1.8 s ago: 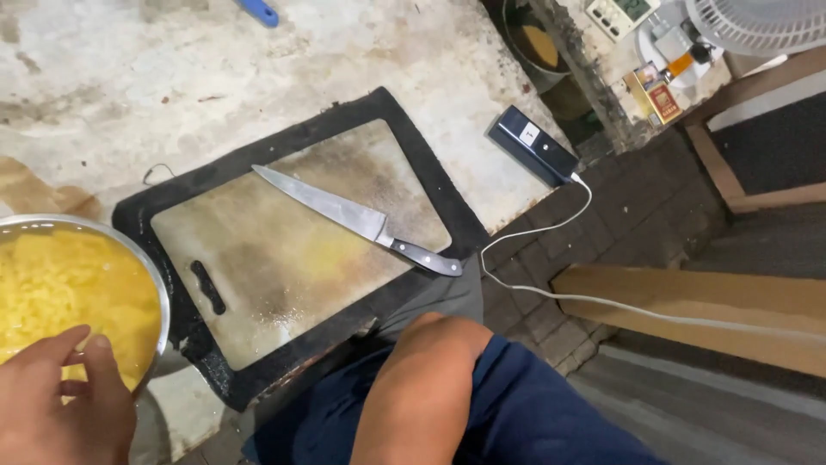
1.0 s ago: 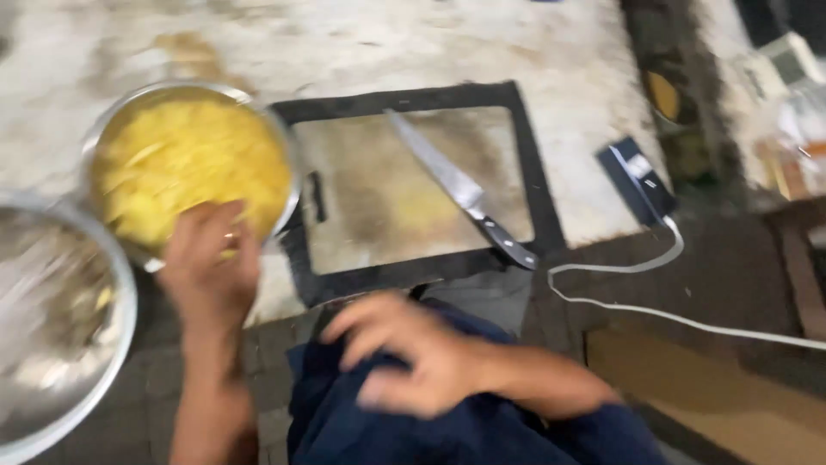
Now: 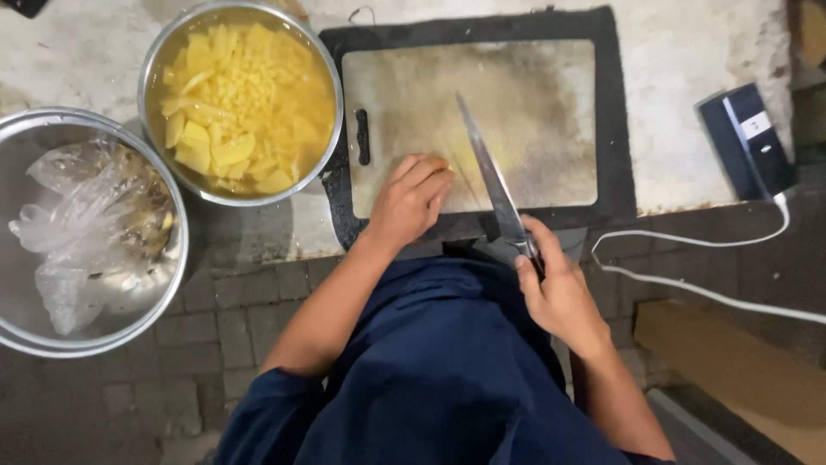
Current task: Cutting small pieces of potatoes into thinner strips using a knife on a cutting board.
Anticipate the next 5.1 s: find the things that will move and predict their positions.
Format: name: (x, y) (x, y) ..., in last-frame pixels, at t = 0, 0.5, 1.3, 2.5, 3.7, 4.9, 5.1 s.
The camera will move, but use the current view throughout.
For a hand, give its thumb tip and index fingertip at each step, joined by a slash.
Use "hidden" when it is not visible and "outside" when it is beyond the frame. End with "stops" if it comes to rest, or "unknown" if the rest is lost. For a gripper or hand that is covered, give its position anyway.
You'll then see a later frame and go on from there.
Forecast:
chef's knife with black handle: (502, 201) (480, 206) (482, 210) (533, 217) (510, 220) (502, 217) (494, 221)
left hand: (447, 181)/(453, 180) (448, 174)/(450, 176) (443, 166)/(446, 169) (443, 166)/(455, 154) (462, 179)/(457, 167) stops
right hand: (521, 257)/(521, 216) (512, 268)/(498, 228) (521, 270)/(504, 226) (548, 276)/(555, 229) (539, 286)/(533, 237) (537, 278)/(524, 234) (531, 281)/(517, 237)

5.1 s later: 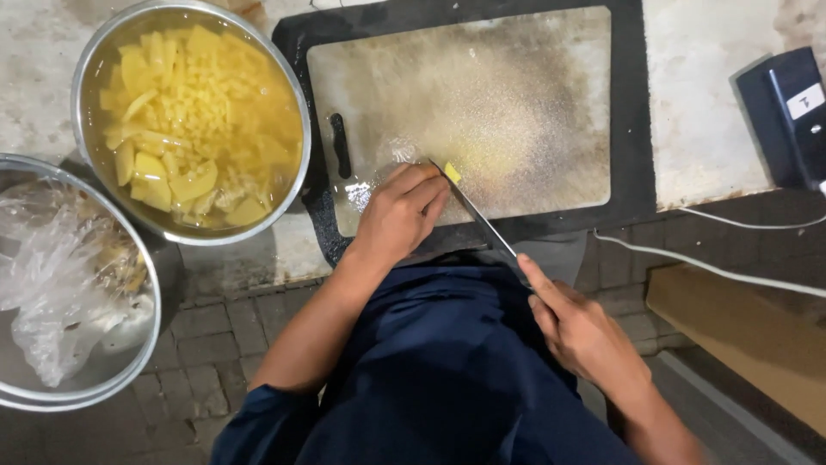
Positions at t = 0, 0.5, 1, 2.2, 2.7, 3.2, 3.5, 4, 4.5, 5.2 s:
chef's knife with black handle: (494, 239) (525, 261) (491, 256) (508, 230) (517, 225) (503, 236) (504, 233) (507, 233) (496, 232) (497, 238)
yellow potato wedge: hidden hidden hidden hidden (416, 163) (451, 177) (452, 174) stops
left hand: (448, 186)/(451, 185) (448, 187)/(456, 164) (436, 183)/(446, 169) (216, 146)/(238, 128) (401, 164)/(407, 152) (454, 193)/(450, 169) (456, 188)/(457, 174) (450, 193)/(451, 179) (445, 189)/(453, 177) (442, 191)/(445, 182)
right hand: (538, 303)/(521, 255) (550, 304)/(540, 259) (511, 292)/(501, 250) (531, 279)/(536, 226) (536, 274)/(535, 228) (532, 307)/(527, 251) (539, 306)/(529, 252) (541, 300)/(528, 246) (535, 302)/(522, 246) (535, 308)/(524, 253)

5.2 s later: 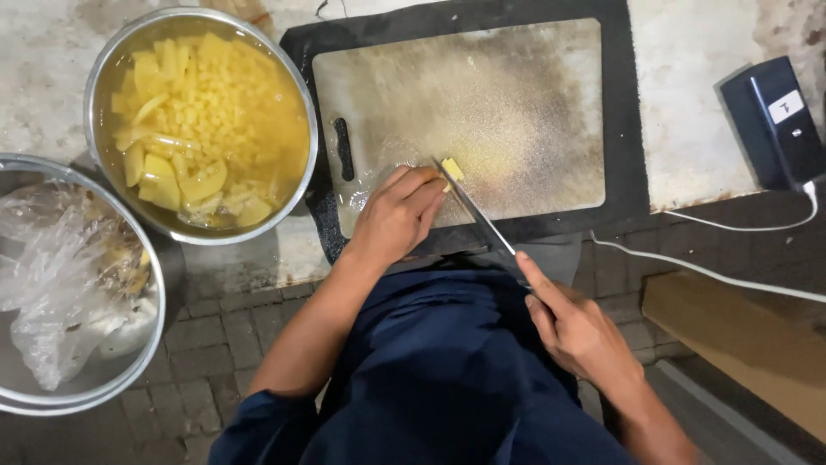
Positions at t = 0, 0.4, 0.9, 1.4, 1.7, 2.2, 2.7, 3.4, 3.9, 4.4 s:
chef's knife with black handle: (496, 239) (492, 244) (533, 251) (499, 243) (505, 243) (493, 244) (493, 250) (489, 251) (525, 274) (486, 264)
yellow potato wedge: (452, 171) (450, 172) (453, 179) (443, 186) (444, 190) (450, 186) (448, 185) (446, 186) (445, 190) (449, 193)
left hand: (442, 193)/(445, 184) (441, 193)/(442, 189) (448, 194)/(463, 166) (451, 203)/(441, 171) (453, 205)/(442, 175) (451, 199)/(452, 188) (444, 200)/(444, 189) (434, 199)/(439, 190) (434, 201)/(440, 172) (447, 205)/(455, 184)
right hand: (534, 307)/(522, 253) (529, 314)/(516, 259) (554, 313)/(554, 261) (528, 315)/(522, 263) (529, 316)/(526, 264) (524, 316)/(515, 261) (528, 322)/(514, 267) (523, 320)/(508, 265) (544, 313)/(543, 263) (505, 303)/(497, 259)

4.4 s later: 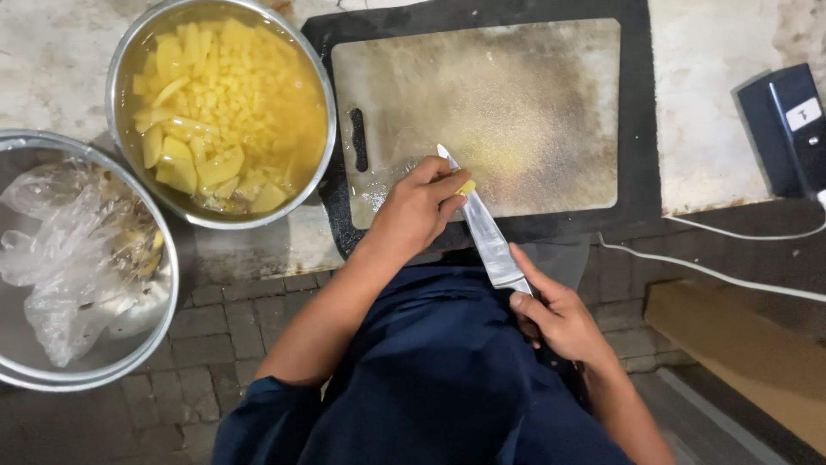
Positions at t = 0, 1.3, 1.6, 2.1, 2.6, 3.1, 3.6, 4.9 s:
chef's knife with black handle: (498, 260) (526, 229) (522, 224) (531, 235) (524, 230) (517, 222) (535, 223) (519, 230)
broad yellow potato slice: hidden (266, 141) (216, 136) (474, 171) (485, 173) (482, 174) (483, 177) (490, 164)
left hand: (462, 199)/(472, 178) (259, 174)/(260, 160) (236, 150)/(222, 118) (485, 193)/(466, 154) (478, 191)/(483, 179) (481, 189)/(482, 180) (481, 188)/(483, 181) (480, 181)/(480, 185)
right hand: (517, 299)/(510, 254) (543, 275)/(545, 224) (542, 275)/(539, 226) (545, 288)/(546, 236) (543, 290)/(541, 234) (543, 290)/(534, 236) (553, 261)/(543, 205) (546, 290)/(534, 234)

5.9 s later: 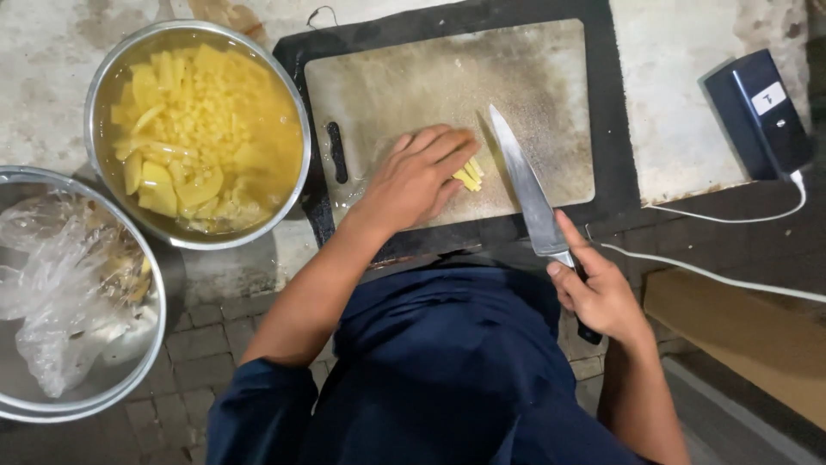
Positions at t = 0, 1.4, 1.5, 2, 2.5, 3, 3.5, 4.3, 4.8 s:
chef's knife with black handle: (541, 221) (511, 220) (511, 220) (492, 220) (487, 229) (486, 226) (479, 215) (484, 204) (506, 229)
broad yellow potato slice: (470, 173) (459, 189) (458, 189) (461, 183) (458, 184) (457, 184) (456, 185) (449, 184) (455, 181)
left hand: (462, 179)/(474, 147) (468, 199)/(463, 178) (465, 202)/(458, 179) (462, 199)/(457, 182) (456, 204)/(451, 185) (449, 204)/(442, 183) (444, 205)/(439, 189) (442, 203)/(437, 190) (449, 205)/(447, 162)
right hand: (556, 268)/(552, 221) (536, 276)/(523, 218) (537, 279)/(523, 222) (523, 274)/(508, 217) (519, 288)/(502, 231) (521, 286)/(505, 228) (503, 265)/(488, 209) (507, 254)/(495, 198) (527, 268)/(520, 221)

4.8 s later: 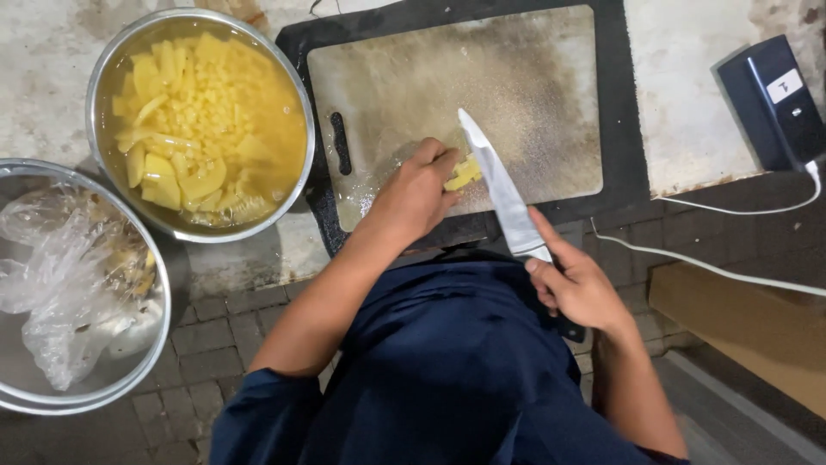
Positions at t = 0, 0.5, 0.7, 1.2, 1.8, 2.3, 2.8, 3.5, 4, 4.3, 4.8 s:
chef's knife with black handle: (515, 222) (495, 210) (507, 215) (488, 212) (485, 216) (469, 215) (454, 212) (291, 166) (350, 176) (496, 167) (539, 192)
broad yellow potato slice: (463, 173) (456, 168) (459, 171) (454, 172) (450, 177) (443, 181) (437, 177) (240, 128) hidden hidden hidden
left hand: (457, 198)/(456, 154) (459, 191)/(444, 150) (457, 194)/(441, 143) (459, 191)/(447, 152) (451, 194)/(449, 150) (437, 197)/(433, 161) (429, 191)/(418, 155) (220, 170)/(198, 139) (223, 169)/(202, 138) (249, 160)/(232, 133) (209, 139)/(216, 133)
right hand: (536, 262)/(530, 214) (514, 253)/(507, 201) (524, 257)/(518, 207) (507, 254)/(499, 202) (505, 256)/(496, 206) (488, 254)/(477, 203) (472, 255)/(465, 201) (356, 226)/(308, 142) (410, 234)/(369, 154) (523, 231)/(518, 169) (552, 250)/(564, 195)

